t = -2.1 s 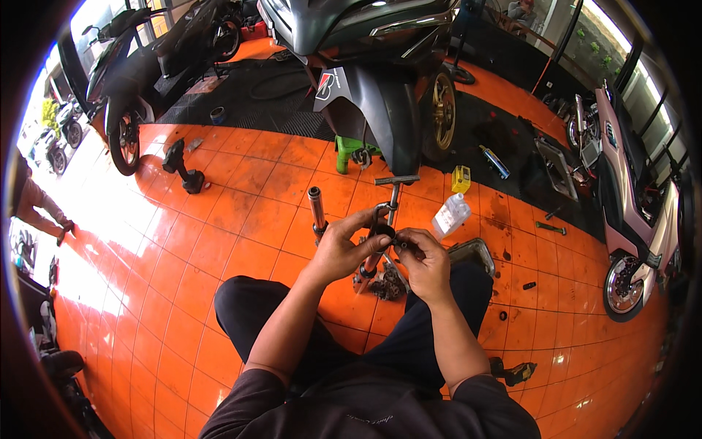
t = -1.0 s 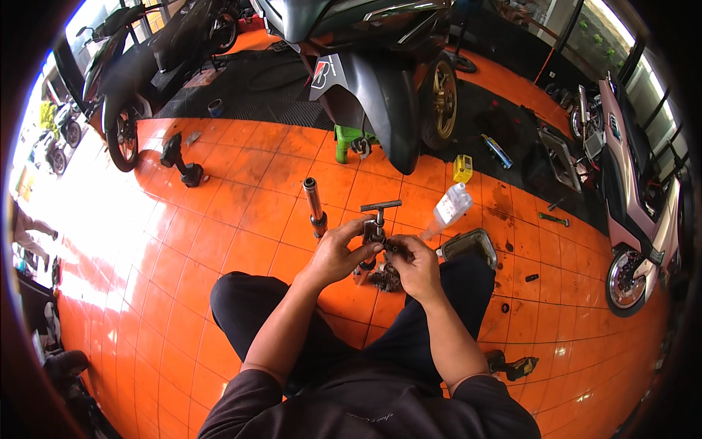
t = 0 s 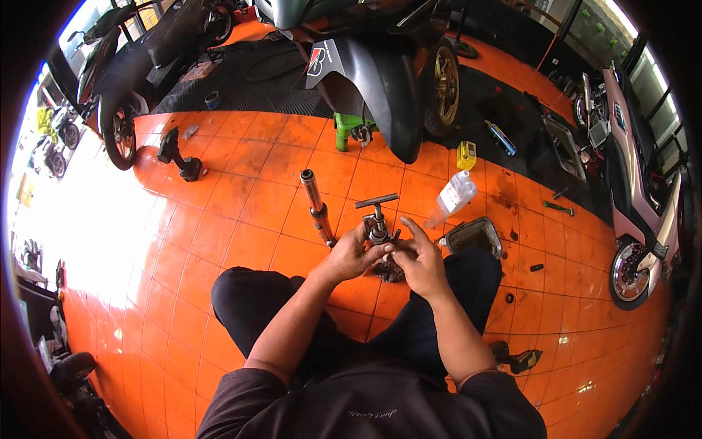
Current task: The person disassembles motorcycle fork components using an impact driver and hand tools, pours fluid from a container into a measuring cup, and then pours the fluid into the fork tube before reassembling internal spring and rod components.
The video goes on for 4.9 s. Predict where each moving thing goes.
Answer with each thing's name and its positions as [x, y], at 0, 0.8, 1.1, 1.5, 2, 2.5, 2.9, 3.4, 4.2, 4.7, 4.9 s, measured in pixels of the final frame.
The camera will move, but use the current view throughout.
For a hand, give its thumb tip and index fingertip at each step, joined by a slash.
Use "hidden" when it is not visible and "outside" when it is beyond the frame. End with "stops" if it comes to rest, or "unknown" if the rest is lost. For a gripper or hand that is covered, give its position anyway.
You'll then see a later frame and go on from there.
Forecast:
fork leg with chrome tube: [373, 257] [374, 248] [381, 247] [383, 251] [384, 252] [353, 242] [350, 243] [352, 244] [357, 243] [356, 242] [363, 246]
metal T-handle fork press tool: [378, 222] [363, 231] [382, 228] [373, 235] [374, 232] [372, 234] [383, 236] [371, 237] [382, 239] stops
left hand: [391, 249]/[381, 233] [397, 252]/[390, 232] [402, 247]/[395, 245] [402, 256]/[396, 248] [397, 259]/[393, 250] [389, 262]/[374, 233] [388, 261]/[404, 271] [379, 259]/[401, 280] [378, 254]/[398, 265] [389, 252]/[397, 269] [396, 254]/[389, 265]
right hand: [395, 252]/[398, 225] [350, 227]/[341, 181] [379, 225]/[363, 202] [377, 219]/[356, 208] [382, 210]/[366, 203] [381, 212]/[366, 203] [380, 208]/[369, 199] [371, 215]/[368, 201] [373, 219]/[370, 198] [372, 212]/[373, 197] [373, 211]/[372, 198]

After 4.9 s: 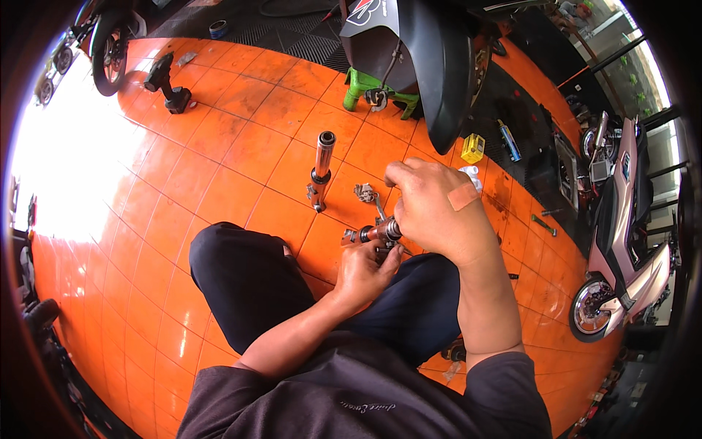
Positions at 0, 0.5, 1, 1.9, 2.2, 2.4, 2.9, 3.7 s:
fork leg with chrome tube: [374, 233] [367, 231] [383, 232] [391, 231] [394, 232] [390, 230] [387, 231] [393, 239]
metal T-handle fork press tool: [394, 230] [386, 206] [399, 212] [426, 225] [431, 223] [424, 221] [423, 223] [430, 235]
left hand: [404, 247]/[392, 254] [403, 231]/[403, 220] [409, 233]/[414, 224] [421, 244]/[421, 236] [422, 242]/[425, 234] [416, 240]/[419, 231] [416, 242]/[416, 233] [418, 252]/[417, 244]
right hand: [400, 201]/[402, 186] [386, 196]/[391, 183] [382, 194]/[396, 191] [460, 222]/[450, 192] [440, 201]/[456, 227] [440, 212]/[451, 195] [440, 212]/[454, 202] [440, 224]/[451, 235]

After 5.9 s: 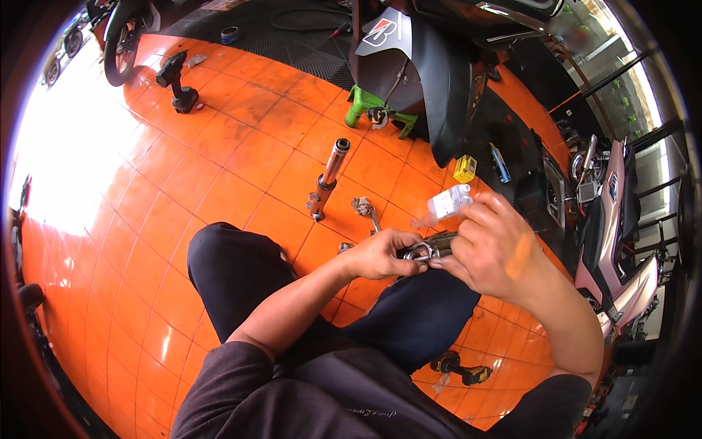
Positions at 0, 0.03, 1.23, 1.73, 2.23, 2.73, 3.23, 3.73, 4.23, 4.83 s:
right hand: [449, 248]/[458, 240] [446, 248]/[458, 248] [449, 243]/[452, 228] [447, 238]/[457, 236] [444, 233]/[451, 245] [439, 222]/[459, 245] [438, 241]/[459, 243] [449, 240]/[460, 231] [453, 259]/[461, 247] [445, 245]/[458, 236]

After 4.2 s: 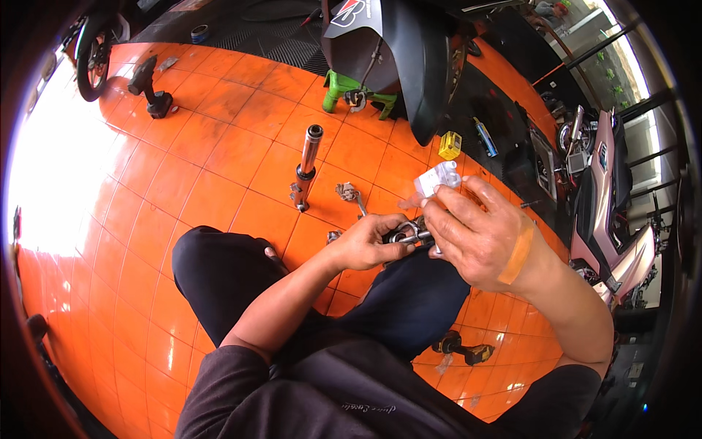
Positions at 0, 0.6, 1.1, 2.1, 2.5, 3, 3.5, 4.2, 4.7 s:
fork leg with chrome tube: [385, 236] [384, 237] [388, 236] [378, 223] [383, 223] [385, 227] stops
metal T-handle fork press tool: [416, 236] [416, 233] [418, 234] [405, 216] [413, 214] [419, 218] [416, 217] [418, 216] [412, 213]
left hand: [411, 249]/[408, 244] [411, 247]/[409, 243] [411, 248]/[411, 240] [401, 231]/[406, 223] [410, 242]/[408, 224] [417, 243]/[405, 229] [419, 241]/[404, 229] [416, 242]/[401, 230] [414, 229]/[406, 218]
right hand: [439, 241]/[447, 227] [431, 227]/[444, 216] [438, 230]/[444, 223] [427, 214]/[427, 196] [426, 193]/[433, 199] [420, 197]/[431, 213] [419, 192]/[440, 222] [433, 188]/[434, 187] [413, 187]/[429, 224]

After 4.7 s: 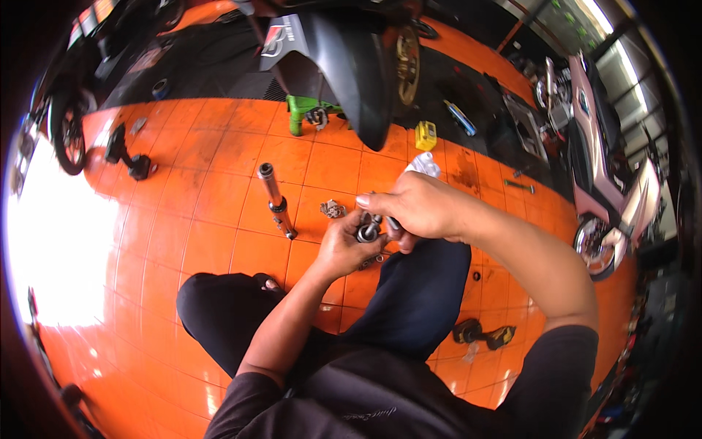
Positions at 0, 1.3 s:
fork leg with chrome tube: [363, 238] [373, 228]
metal T-handle fork press tool: [377, 223] [329, 219]
left hand: [387, 236]/[378, 227] [365, 247]/[352, 231]
right hand: [362, 201]/[391, 231] [413, 233]/[417, 231]

